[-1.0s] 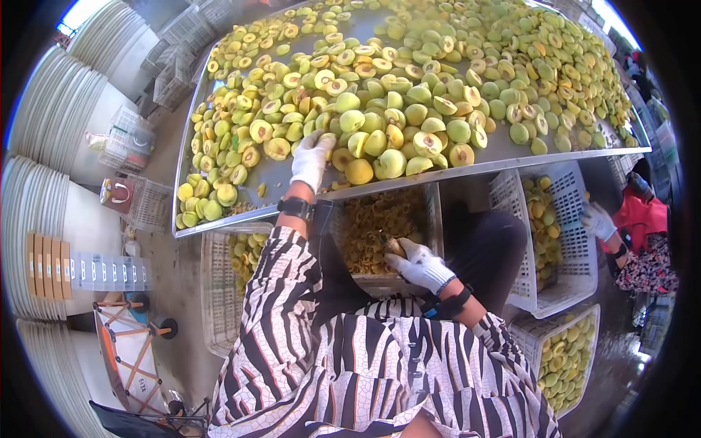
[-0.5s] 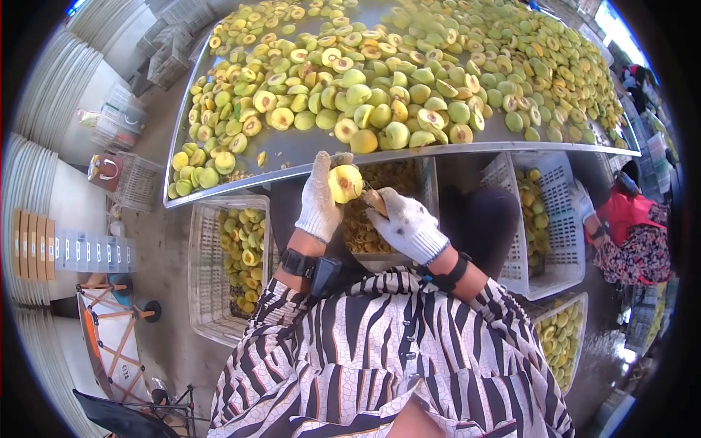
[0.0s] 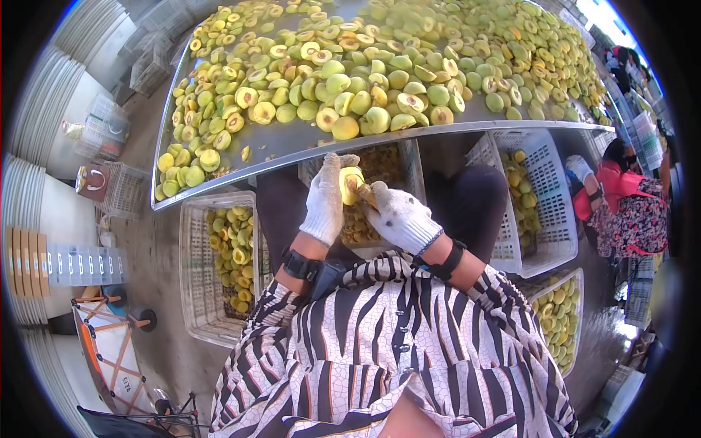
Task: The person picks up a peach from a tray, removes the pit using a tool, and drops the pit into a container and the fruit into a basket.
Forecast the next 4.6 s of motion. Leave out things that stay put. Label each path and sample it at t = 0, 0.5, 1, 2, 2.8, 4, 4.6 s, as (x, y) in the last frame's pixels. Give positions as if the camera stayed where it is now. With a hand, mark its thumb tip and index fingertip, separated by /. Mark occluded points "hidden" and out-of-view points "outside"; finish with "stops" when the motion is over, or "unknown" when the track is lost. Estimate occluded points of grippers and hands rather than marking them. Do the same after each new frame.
pitting tool with wooden handle: (366, 194) (366, 208) (360, 210) (368, 200) (378, 189) (360, 209) (380, 186)
yellow peach half: (350, 185) (359, 189) (354, 189) (267, 190) hidden hidden hidden
yellow-green peach half: (326, 118) (326, 118) (326, 118) (326, 118) (305, 121) (355, 191) hidden
left hand: (326, 154)/(353, 160) (347, 158)/(366, 179) (331, 152)/(357, 175) (237, 171)/(252, 172) (310, 117)/(303, 109) (343, 156)/(362, 179) (256, 145)/(244, 138)
right hand: (366, 210)/(372, 199) (370, 226)/(374, 214) (358, 224)/(364, 219) (373, 215)/(374, 208) (370, 196)/(379, 193) (354, 229)/(356, 229) (377, 200)/(381, 200)

